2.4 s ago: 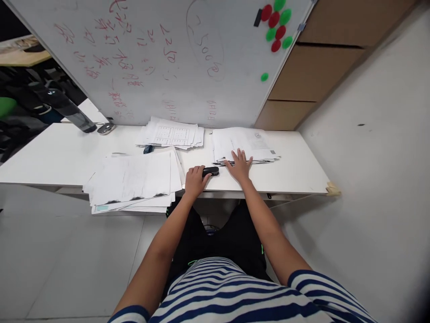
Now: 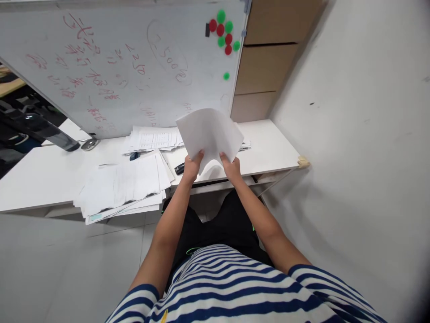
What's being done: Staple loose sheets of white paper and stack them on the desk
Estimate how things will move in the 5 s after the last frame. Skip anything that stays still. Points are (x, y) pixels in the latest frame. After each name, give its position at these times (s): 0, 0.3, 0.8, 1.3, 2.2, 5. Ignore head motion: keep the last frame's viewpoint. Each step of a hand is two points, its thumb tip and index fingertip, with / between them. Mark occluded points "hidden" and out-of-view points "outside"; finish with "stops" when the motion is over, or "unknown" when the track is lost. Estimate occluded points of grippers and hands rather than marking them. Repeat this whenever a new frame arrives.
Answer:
set of large white sheets: (210, 138) (202, 147) (224, 161) (233, 189) (223, 190) (126, 183)
left hand: (203, 151)/(202, 149) (197, 155)/(194, 154) (206, 167)/(203, 163) (193, 170)/(190, 166) (191, 158)/(191, 161) (190, 162)/(190, 166)
right hand: (220, 153)/(218, 153) (220, 161)/(222, 157) (243, 186)/(242, 183) (258, 200)/(257, 198) (247, 195)/(244, 193) (184, 153)/(183, 147)

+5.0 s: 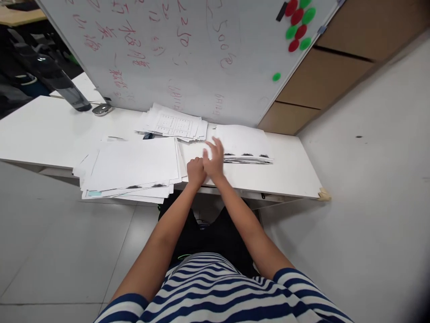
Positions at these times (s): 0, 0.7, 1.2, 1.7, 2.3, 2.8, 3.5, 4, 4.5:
set of large white sheets: (242, 141) (242, 141) (242, 141) (244, 140) (242, 140) (261, 141) (264, 141) (245, 150) (237, 155)
left hand: (207, 160)/(206, 164) (206, 160)/(204, 165) (206, 160)/(204, 165) (206, 160)/(204, 165) (206, 160)/(204, 165) (224, 158)/(214, 141) (238, 153)/(234, 147) (233, 162)/(231, 162) (230, 170)/(227, 169)
right hand: (205, 151)/(205, 143) (233, 154)/(235, 148) (231, 155)/(236, 147) (235, 152)/(234, 148) (240, 145)/(237, 151) (318, 142)/(307, 159) (278, 165)/(272, 159) (252, 172)/(247, 171) (264, 187)/(266, 180)

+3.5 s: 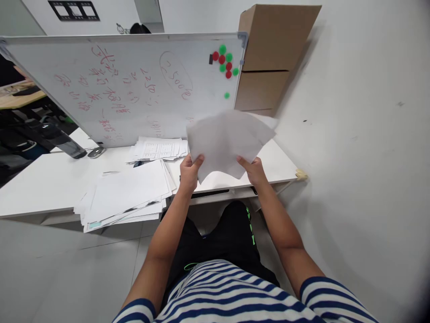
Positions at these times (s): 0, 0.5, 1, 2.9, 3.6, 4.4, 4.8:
set of large white sheets: (227, 144) (220, 155) (215, 161) (226, 201) (229, 197) (226, 200) (226, 202)
left hand: (201, 156)/(201, 153) (208, 166)/(209, 167) (209, 174)/(208, 174) unknown
right hand: (237, 158)/(235, 155) (226, 170)/(225, 171) (240, 180)/(243, 175) (250, 207)/(247, 206) (251, 200)/(251, 200) (247, 204)/(245, 203) (241, 218)/(239, 215)

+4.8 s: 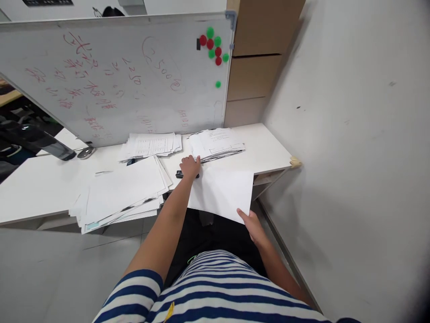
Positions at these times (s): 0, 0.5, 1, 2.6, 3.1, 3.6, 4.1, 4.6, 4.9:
set of large white sheets: (222, 194) (223, 190) (231, 180) (116, 189) (135, 178) stops
left hand: (199, 157)/(194, 160) (196, 154)/(193, 156) (193, 173)/(190, 169) (193, 169)/(188, 170) stops
right hand: (238, 209)/(236, 206) (248, 204)/(246, 202) (260, 189)/(259, 188) (151, 187)/(155, 186) unknown

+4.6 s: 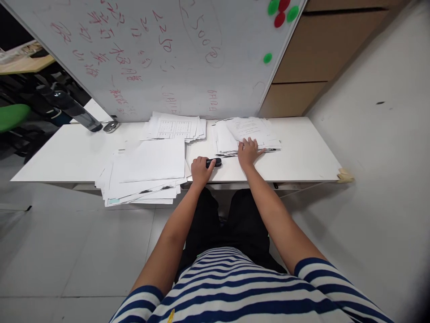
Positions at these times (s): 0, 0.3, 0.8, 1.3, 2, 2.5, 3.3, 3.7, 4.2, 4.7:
set of small printed sheets: (250, 132) (247, 132) (241, 157) (241, 177) (249, 149) (240, 152) (231, 158) (230, 153) (245, 174) (252, 183)
left hand: (214, 161)/(209, 161) (213, 160)/(209, 161) (211, 163)/(206, 154) (226, 178)/(229, 176) (233, 159)/(234, 156) (229, 155)/(227, 151) (222, 163)/(220, 159) (221, 161)/(220, 159) (227, 171)/(224, 167) (213, 166)/(208, 161)
right hand: (243, 143)/(242, 140) (241, 144)/(239, 142) (265, 168)/(261, 167) (267, 177)/(264, 171) (254, 167)/(274, 153) (251, 167)/(257, 159) (244, 172)/(243, 171) (244, 172)/(247, 169) (253, 191)/(252, 188) (271, 198)/(269, 194)

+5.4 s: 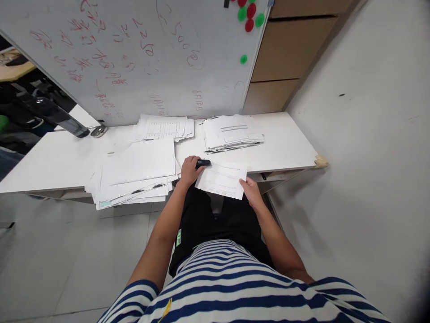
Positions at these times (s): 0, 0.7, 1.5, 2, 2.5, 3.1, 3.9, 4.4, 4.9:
set of large white sheets: (145, 161) (145, 161) (145, 161) (145, 161) (145, 161) (145, 161) (145, 161) (145, 161) (141, 168)
set of small printed sheets: (222, 179) (226, 167) (225, 168) (226, 168) (225, 168) (237, 162) (167, 128) stops
left hand: (204, 166)/(202, 159) (204, 147)/(198, 146) (205, 148)/(199, 148) (207, 148)/(201, 148) (198, 143)/(197, 143) (200, 156)/(197, 161) (203, 156)/(199, 160) (201, 159)/(199, 154) (199, 159)/(199, 155)
right hand: (239, 178)/(237, 178) (241, 149)/(238, 155) (236, 156)/(243, 159) (237, 157)/(240, 159) (234, 157)/(239, 159) (253, 150)/(254, 150) (179, 116)/(184, 113) (159, 149)/(160, 142) (163, 153)/(159, 147)

